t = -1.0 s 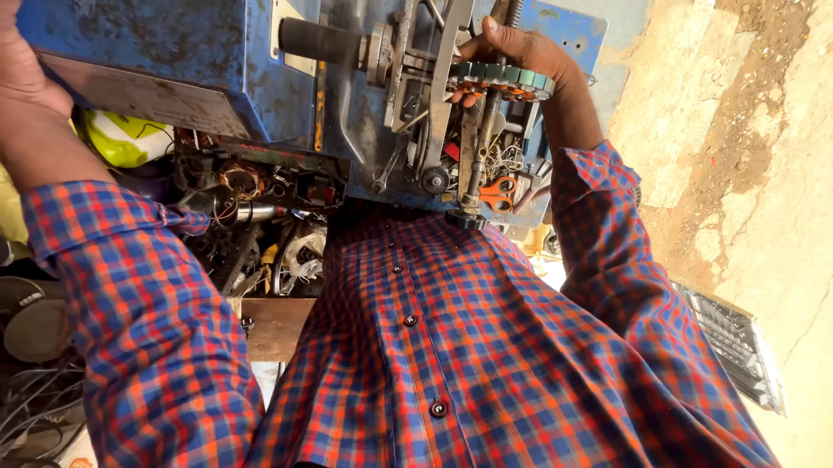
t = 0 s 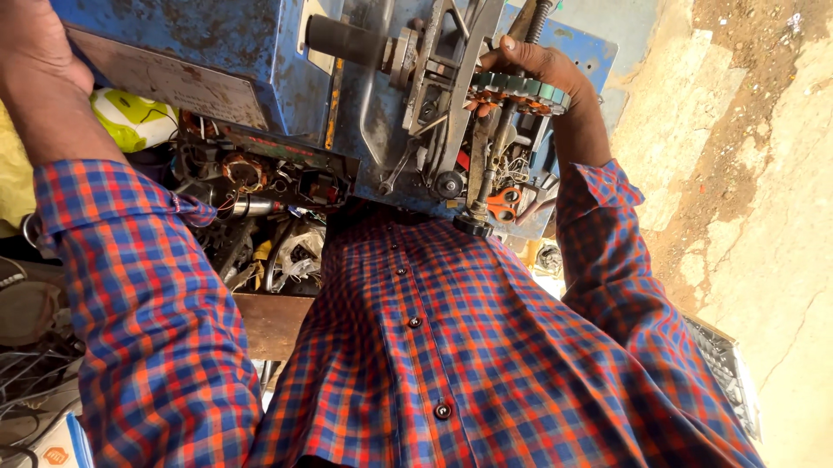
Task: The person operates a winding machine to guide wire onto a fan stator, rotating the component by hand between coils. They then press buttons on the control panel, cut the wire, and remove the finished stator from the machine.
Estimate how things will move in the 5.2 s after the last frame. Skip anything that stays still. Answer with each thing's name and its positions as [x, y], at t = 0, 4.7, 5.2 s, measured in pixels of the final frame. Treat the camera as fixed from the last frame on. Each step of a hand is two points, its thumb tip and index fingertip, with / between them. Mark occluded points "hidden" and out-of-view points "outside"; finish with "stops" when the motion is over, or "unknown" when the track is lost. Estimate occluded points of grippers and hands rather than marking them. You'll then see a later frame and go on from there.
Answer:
right hand: [507, 42]/[481, 71] [506, 29]/[473, 34] [506, 23]/[480, 45]

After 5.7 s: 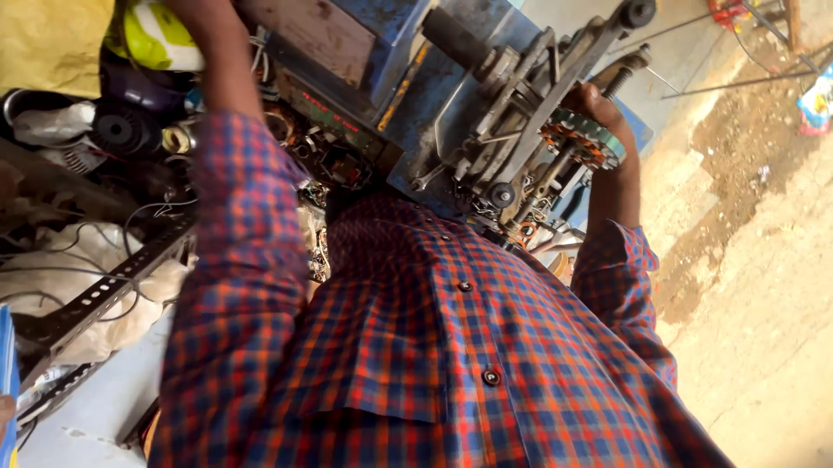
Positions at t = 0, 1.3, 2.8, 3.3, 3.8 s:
green fan stator with copper coils: [583, 138] [606, 138] [600, 135] [581, 124] [567, 141]
left hand: [169, 7]/outside [333, 138]/[298, 112] [284, 106]/[260, 96] unknown
right hand: [597, 92]/[565, 104] [616, 87]/[593, 92] [611, 85]/[582, 87] [596, 76]/[562, 78] [583, 93]/[548, 92]

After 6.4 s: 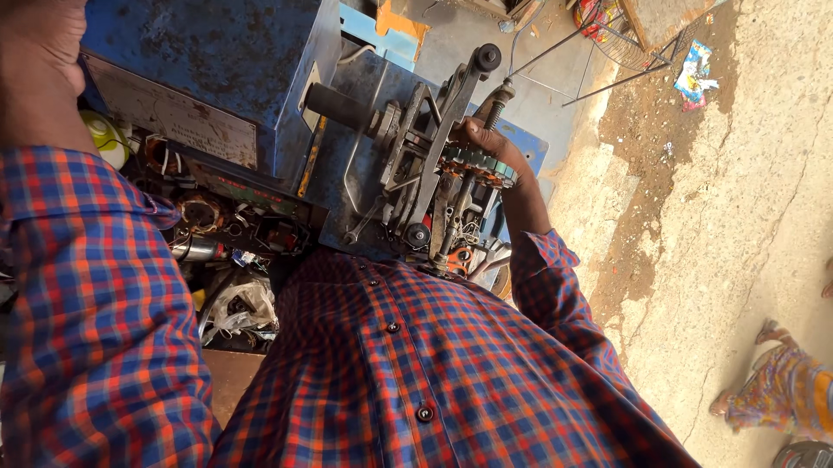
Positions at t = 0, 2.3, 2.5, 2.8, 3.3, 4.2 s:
green fan stator with copper coils: [478, 166] [477, 161] [479, 158] [478, 156] [495, 172] [494, 160]
right hand: [474, 123]/[445, 128] [474, 118]/[448, 125] [479, 114]/[452, 123] [508, 167]/[522, 154] [467, 184]/[486, 170] [480, 171]/[490, 143]

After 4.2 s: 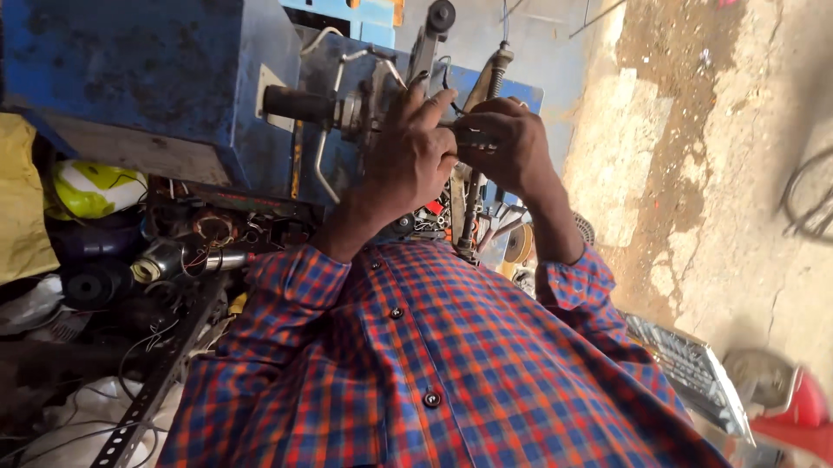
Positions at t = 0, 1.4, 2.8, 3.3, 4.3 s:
green fan stator with copper coils: [474, 137] [496, 156] [485, 143] stops
left hand: [453, 159]/[447, 150] [467, 133]/[463, 128] [463, 212]/[463, 179] [463, 213]/[461, 181] [396, 148]/[405, 100]
right hand: [458, 152]/[462, 121] [493, 169]/[492, 139] [487, 171]/[514, 170] [500, 160]/[500, 166] [534, 164]/[505, 148]

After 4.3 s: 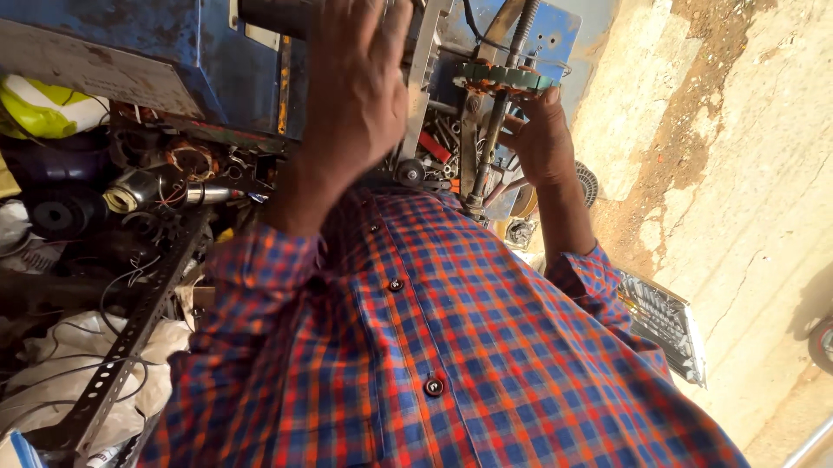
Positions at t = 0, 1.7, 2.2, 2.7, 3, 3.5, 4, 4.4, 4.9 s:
left hand: [389, 61]/outside [326, 88]/[318, 42] unknown
right hand: [558, 96]/[522, 74] [463, 118]/[553, 70] [467, 128]/[564, 71] [470, 130]/[566, 74] [466, 125]/[559, 73] [463, 126]/[552, 68] stops

